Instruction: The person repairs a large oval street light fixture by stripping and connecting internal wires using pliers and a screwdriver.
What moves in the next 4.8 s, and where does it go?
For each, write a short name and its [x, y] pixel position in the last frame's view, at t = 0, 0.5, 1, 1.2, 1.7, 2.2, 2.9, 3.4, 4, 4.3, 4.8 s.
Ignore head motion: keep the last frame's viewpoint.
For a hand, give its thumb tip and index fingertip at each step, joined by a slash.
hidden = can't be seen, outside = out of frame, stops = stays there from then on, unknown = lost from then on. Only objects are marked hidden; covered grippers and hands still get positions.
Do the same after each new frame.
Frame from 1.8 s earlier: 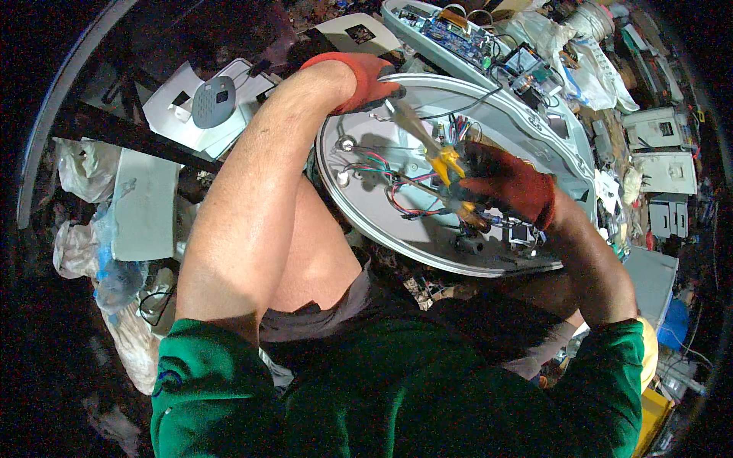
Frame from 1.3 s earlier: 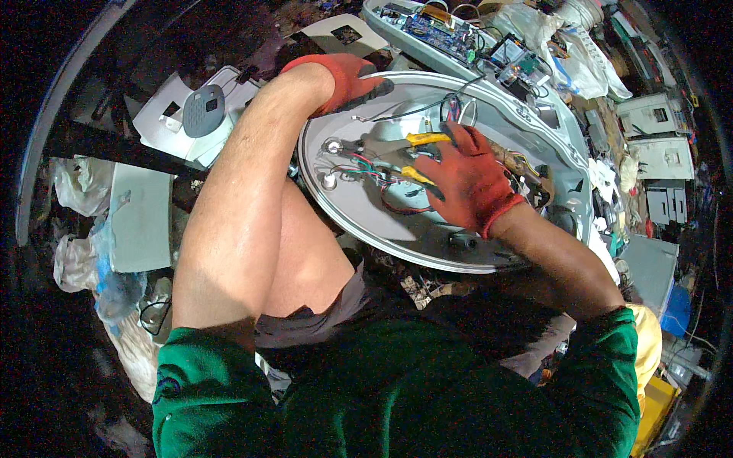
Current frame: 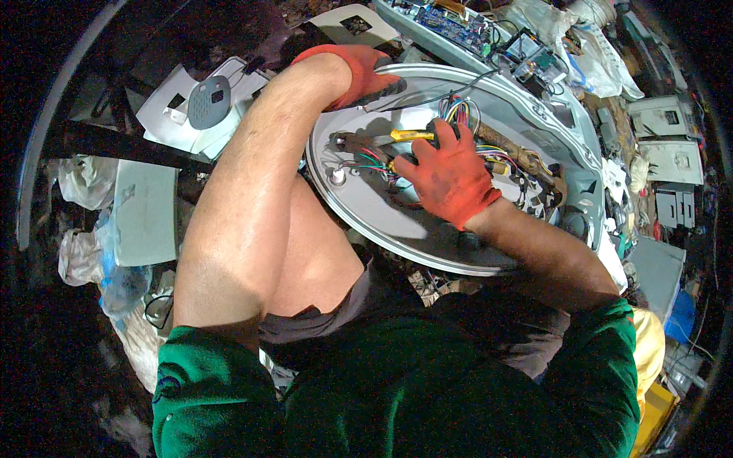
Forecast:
yellow-handled pliers: [389, 149] [389, 148] [388, 149] [393, 146] [393, 150] [397, 162] [415, 156] [398, 145] [397, 139] [386, 161] [403, 144]
left hand: [397, 82]/[380, 67] [396, 84]/[384, 66] [387, 84]/[382, 64] [391, 83]/[377, 73] [392, 82]/[378, 70] [383, 94]/[384, 72] [382, 81]/[383, 59] [389, 82]/[387, 63] [381, 78]/[381, 56] [391, 80]/[385, 58] [333, 66]/[339, 73]
right hand: [419, 179]/[407, 163] [425, 178]/[405, 144] [410, 170]/[415, 148] [402, 168]/[413, 158] [427, 194]/[402, 159] [407, 182]/[410, 173] [428, 180]/[438, 148] [409, 165]/[421, 135] [408, 156]/[413, 131] [403, 181]/[406, 153] [420, 167]/[424, 135]

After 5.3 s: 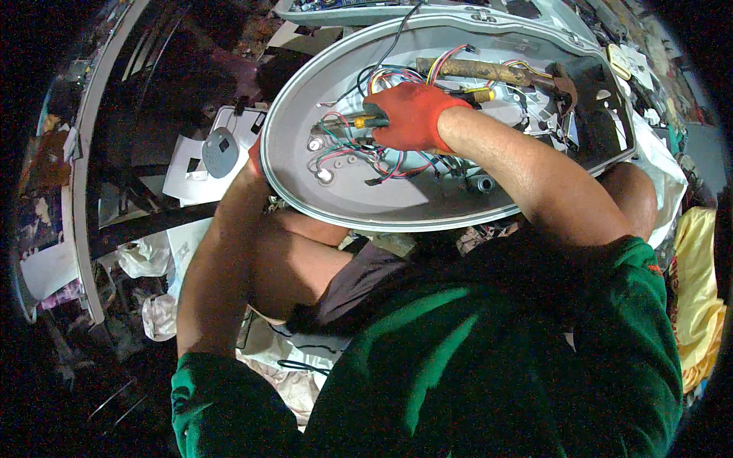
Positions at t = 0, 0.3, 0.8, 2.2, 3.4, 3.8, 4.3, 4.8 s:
gray oval street light housing: [440, 121] [443, 120] [444, 113] [452, 110] stops
small white cylindrical component: [315, 143] [315, 143] [315, 143] hidden [544, 151] [589, 139] [574, 146] [570, 134]
left hand: [287, 113]/[305, 115] [284, 113]/[303, 113] [289, 114]/[309, 111] [283, 134]/[300, 124] [553, 203]/[485, 71] [508, 166]/[513, 89] [514, 168]/[526, 98] [501, 166]/[498, 87]
right hand: [380, 135]/[372, 106] [380, 143]/[370, 112] [376, 149]/[371, 117] [398, 142]/[392, 109] [522, 172]/[505, 111] [596, 159]/[575, 107] [580, 146]/[528, 111] [577, 146]/[539, 99]

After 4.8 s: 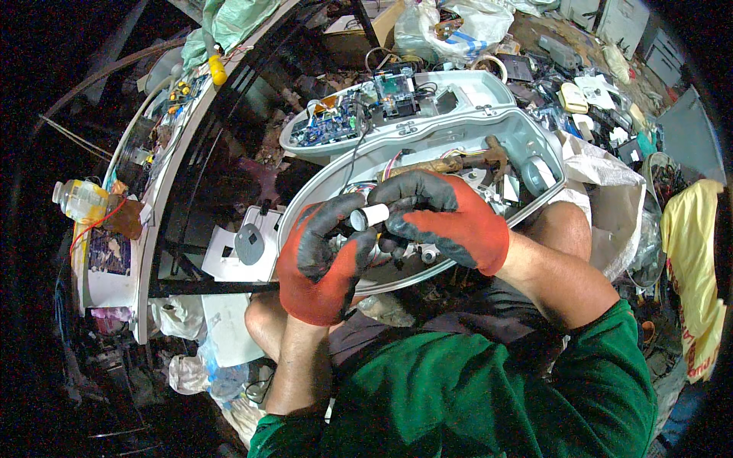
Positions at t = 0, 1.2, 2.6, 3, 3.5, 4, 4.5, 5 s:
small white cylindrical component: [370, 216] [367, 217] [237, 215] [250, 214] [269, 223] [286, 230] hidden hidden
left hand: [360, 239]/[352, 204] [357, 230]/[360, 201] [225, 232]/[232, 219] [236, 227]/[243, 214] [272, 252]/[278, 243] [270, 241]/[279, 231] [147, 166]/[131, 160] [144, 144]/[132, 126]
right hand: [402, 216]/[379, 200] [404, 232]/[386, 216] [409, 239]/[396, 216] [336, 262]/[317, 244] [329, 268]/[324, 261] [332, 262]/[322, 258] [438, 214]/[427, 187] [404, 254]/[382, 217]

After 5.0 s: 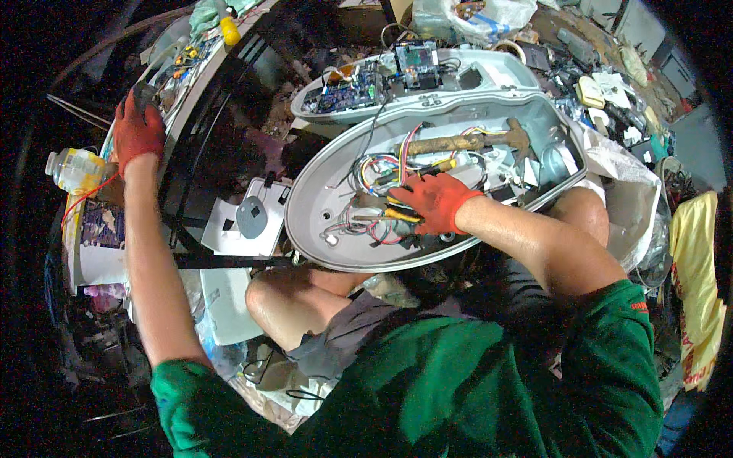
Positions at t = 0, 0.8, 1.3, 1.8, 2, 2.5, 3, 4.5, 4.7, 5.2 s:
yellow-handled pliers: [387, 208] [427, 167] [441, 168] stops
gray oval street light housing: [435, 183] [431, 187] [430, 187] [432, 192] [432, 191] [433, 191] [430, 198] stops
wooden-handled screwdriver: [426, 214] [426, 214] [412, 217] [417, 208] [419, 208] [385, 231] [367, 244] [358, 242] stops
left hand: [147, 104]/[136, 85] [299, 215]/[316, 203] [303, 212]/[324, 199] [306, 224]/[325, 213] [306, 221]/[325, 210] [307, 220]/[328, 207] [302, 219]/[328, 209] stops
right hand: [421, 230]/[399, 191] [452, 156]/[441, 131] [423, 226]/[400, 201] [434, 219]/[415, 190] [427, 207]/[416, 179] [398, 234]/[378, 221] [378, 250]/[364, 241] [371, 248]/[361, 238] [366, 250]/[356, 238] [365, 247]/[353, 236]

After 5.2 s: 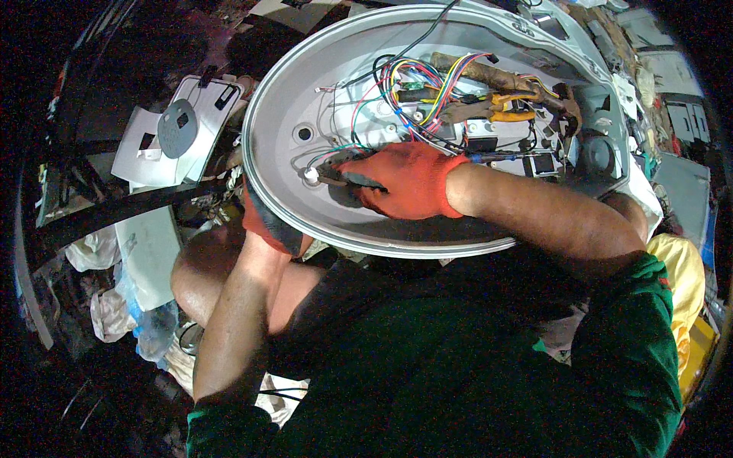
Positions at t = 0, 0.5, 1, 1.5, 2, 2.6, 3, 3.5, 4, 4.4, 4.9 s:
yellow-handled pliers: [491, 109] [491, 109] [491, 109] [491, 109] [491, 109] [491, 109] [491, 109] [491, 109] [491, 109] [483, 109] [510, 100]
gray oval street light housing: [433, 133] [432, 133] [432, 132] [432, 132] [431, 131] [435, 127] [434, 129] [448, 128] [462, 126] [460, 126] [455, 121]
wooden-handled screwdriver: [346, 183] [347, 184] [349, 185] [347, 184] [346, 186] [344, 183] [371, 173] [392, 179] [537, 75] stops
right hand: [364, 194]/[341, 171] [370, 199]/[353, 181] [375, 196]/[361, 185] [369, 199]/[356, 184] [370, 206]/[362, 188] [362, 197]/[349, 183] [379, 192]/[371, 170] [425, 187]/[405, 160] [541, 144]/[535, 119] [512, 135]/[492, 87] [521, 134]/[518, 81]

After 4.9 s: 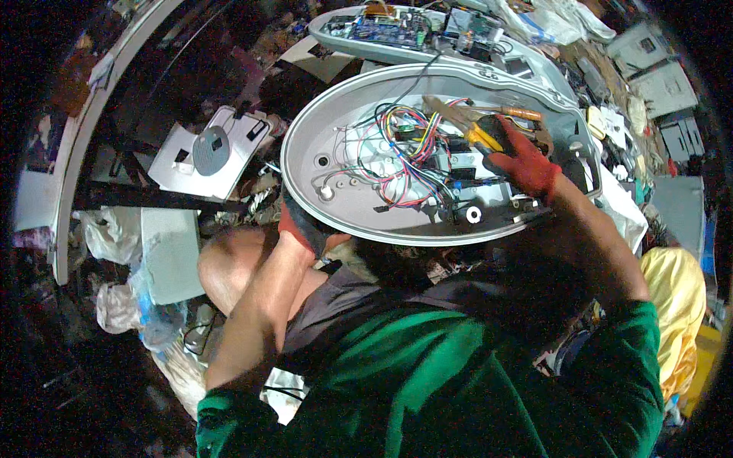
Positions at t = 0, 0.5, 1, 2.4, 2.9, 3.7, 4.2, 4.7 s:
yellow-handled pliers: [473, 131] [359, 180] [359, 189] [453, 184] stops
gray oval street light housing: [440, 156] [432, 162] [425, 169] [438, 159] stops
wooden-handled screwdriver: [510, 111] [510, 111] [510, 111] [505, 111] [490, 107] [502, 107] [493, 112] [528, 128]
left hand: [312, 173]/[343, 159] [296, 174]/[329, 163] [294, 179]/[323, 167] [274, 186]/[294, 182] [266, 165]/[270, 146] [286, 176]/[269, 154] [279, 180]/[257, 155] [318, 201]/[303, 152]
right hand: [487, 158]/[485, 118] [379, 206]/[379, 160] [377, 204]/[367, 161] [517, 138]/[509, 110] [501, 132]/[494, 107] [525, 122]/[519, 104] [513, 119]/[518, 107] [542, 169]/[540, 139]

